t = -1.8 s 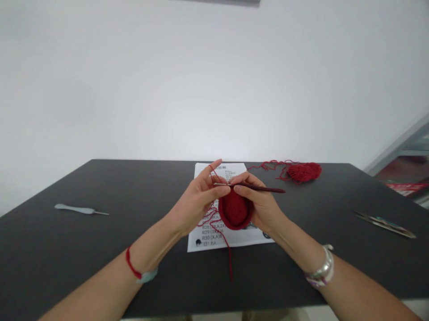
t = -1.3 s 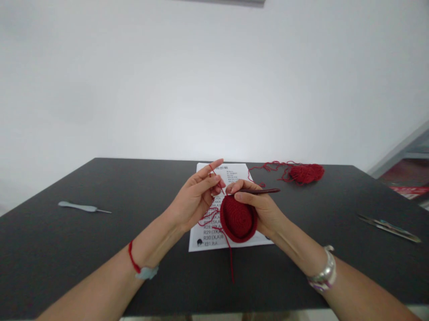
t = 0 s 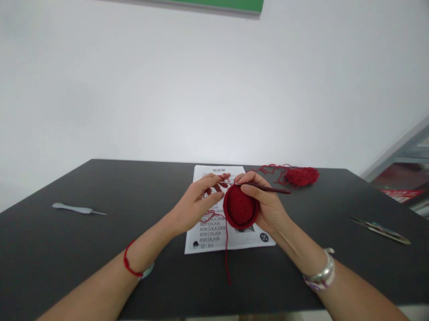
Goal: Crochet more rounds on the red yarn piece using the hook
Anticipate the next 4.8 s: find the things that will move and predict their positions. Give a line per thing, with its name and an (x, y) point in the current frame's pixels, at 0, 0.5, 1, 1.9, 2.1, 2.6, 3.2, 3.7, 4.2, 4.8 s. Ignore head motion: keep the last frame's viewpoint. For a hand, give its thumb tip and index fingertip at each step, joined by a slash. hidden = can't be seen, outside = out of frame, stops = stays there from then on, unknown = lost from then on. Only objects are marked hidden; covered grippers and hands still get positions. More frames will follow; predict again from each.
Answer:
round red crochet piece: (241, 206) (238, 205) (235, 205) (218, 198) (214, 201) (216, 201) (229, 207) (233, 209) (227, 207) (222, 208)
dark red crochet hook: (262, 188) (264, 191) (267, 195) (268, 200) (270, 194) (266, 186) (263, 192) (264, 193) (265, 190) (265, 189)
left hand: (225, 191)/(234, 178) (235, 194)/(229, 171) (234, 191)/(229, 172) (223, 185)/(225, 171) (219, 187)/(224, 174) (223, 190)/(226, 174) (234, 193)/(230, 176) (229, 191)/(231, 178) (232, 194)/(229, 178) (231, 196)/(229, 181)
right hand: (241, 187)/(245, 185) (238, 188)/(244, 186) (238, 190)/(241, 188) (239, 190)/(244, 191) (238, 190)/(245, 190) (244, 185)/(249, 187) (237, 185)/(238, 187) (237, 191)/(242, 188) (240, 186)/(245, 187) (244, 188)/(252, 192)

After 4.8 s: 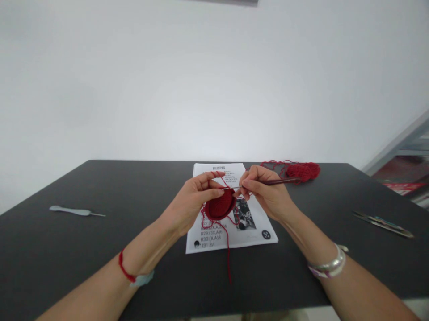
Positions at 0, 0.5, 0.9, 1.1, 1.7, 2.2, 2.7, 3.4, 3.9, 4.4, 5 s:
round red crochet piece: (220, 204) (219, 204) (217, 200) (217, 197) (217, 196) (220, 201) (219, 200) (215, 197) (220, 198) (217, 198) (213, 188)
dark red crochet hook: (264, 183) (269, 185) (273, 190) (269, 201) (265, 201) (262, 183) (267, 183) (270, 203) (250, 219) (240, 214) (264, 189)
left hand: (229, 192)/(227, 176) (227, 190)/(225, 175) (226, 187)/(222, 172) (225, 185)/(220, 169) (224, 181)/(218, 167) (229, 187)/(225, 171) (227, 187)/(224, 170) (225, 185)/(220, 169) (228, 184)/(221, 170) (229, 181)/(223, 168) (219, 176)/(217, 166)
right hand: (242, 183)/(250, 187) (242, 183)/(252, 188) (240, 185)/(249, 191) (237, 187)/(244, 196) (234, 187)/(240, 193) (242, 176)/(248, 184) (242, 179)/(250, 186) (236, 188)/(243, 196) (230, 196)/(229, 207) (227, 192)/(224, 201) (236, 177)/(242, 184)

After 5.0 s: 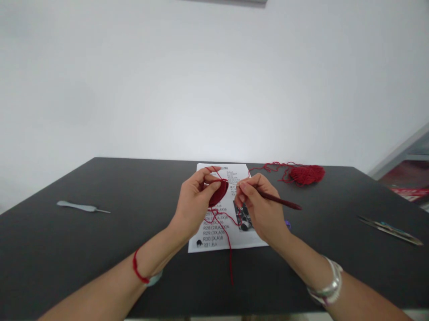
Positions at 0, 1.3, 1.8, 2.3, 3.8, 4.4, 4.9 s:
round red crochet piece: (217, 193) (219, 201) (218, 208) (219, 203) (221, 200) (222, 206) (219, 204)
dark red crochet hook: (267, 196) (263, 192) (244, 224) (267, 195) (265, 185) (266, 186) (275, 194)
left hand: (223, 182)/(221, 172) (230, 189)/(222, 162) (230, 192)/(215, 161) (222, 188)/(220, 168) (230, 190)/(226, 165) (232, 196)/(225, 165) (228, 192)/(221, 163)
right hand: (240, 183)/(245, 191) (241, 182)/(247, 189) (227, 200)/(228, 209) (241, 186)/(248, 189) (245, 180)/(252, 187) (244, 180)/(250, 189) (243, 188)/(251, 194)

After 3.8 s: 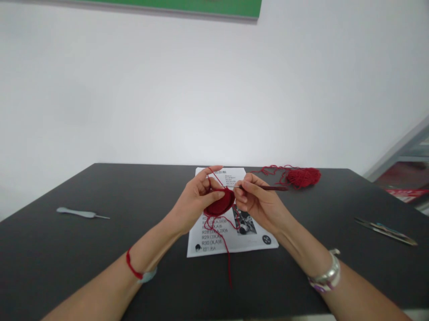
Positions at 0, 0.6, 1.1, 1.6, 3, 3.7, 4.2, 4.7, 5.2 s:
round red crochet piece: (219, 202) (221, 208) (217, 206) (216, 205) (220, 210) (215, 198) (214, 200) (221, 212) (214, 210)
dark red crochet hook: (260, 187) (262, 188) (270, 195) (268, 213) (245, 226) (256, 219) (267, 198) (245, 223) (263, 193)
left hand: (228, 193)/(223, 169) (230, 198)/(223, 169) (226, 195)/(220, 167) (224, 192)/(218, 167) (231, 196)/(224, 177) (222, 188)/(214, 161) (222, 189)/(218, 166) (233, 196)/(226, 173) (219, 196)/(221, 175)
right hand: (242, 182)/(249, 189) (241, 183)/(247, 191) (240, 191)/(248, 196) (237, 198)/(242, 206) (229, 205)/(227, 214) (231, 203)/(234, 208) (237, 193)/(244, 195) (230, 200)/(231, 208) (237, 191)/(245, 191)

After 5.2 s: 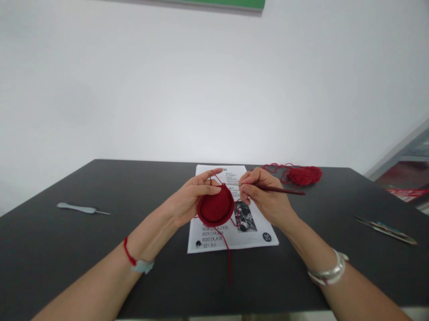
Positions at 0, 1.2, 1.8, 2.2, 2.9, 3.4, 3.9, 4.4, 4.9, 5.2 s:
round red crochet piece: (216, 206) (220, 205) (218, 202) (222, 205) (218, 196) (217, 195) (215, 201) (223, 208) (217, 202) (213, 207)
dark red crochet hook: (268, 188) (265, 187) (270, 208) (257, 214) (270, 199) (266, 206) (270, 189) (254, 218) (270, 190) (270, 189)
left hand: (222, 191)/(224, 171) (233, 195)/(229, 172) (230, 189)/(220, 166) (235, 190)/(224, 167) (228, 183)/(215, 157) (224, 184)/(220, 159) (227, 189)/(224, 167) (236, 193)/(230, 173) (223, 189)/(226, 173) (222, 194)/(227, 174)
right hand: (240, 186)/(249, 186) (242, 184)/(248, 188) (239, 192)/(244, 200) (233, 197)/(233, 201) (239, 188)/(243, 191) (236, 195)/(240, 199) (241, 188)/(248, 191) (233, 196)/(236, 202) (239, 187)/(248, 188) (240, 188)/(249, 189)

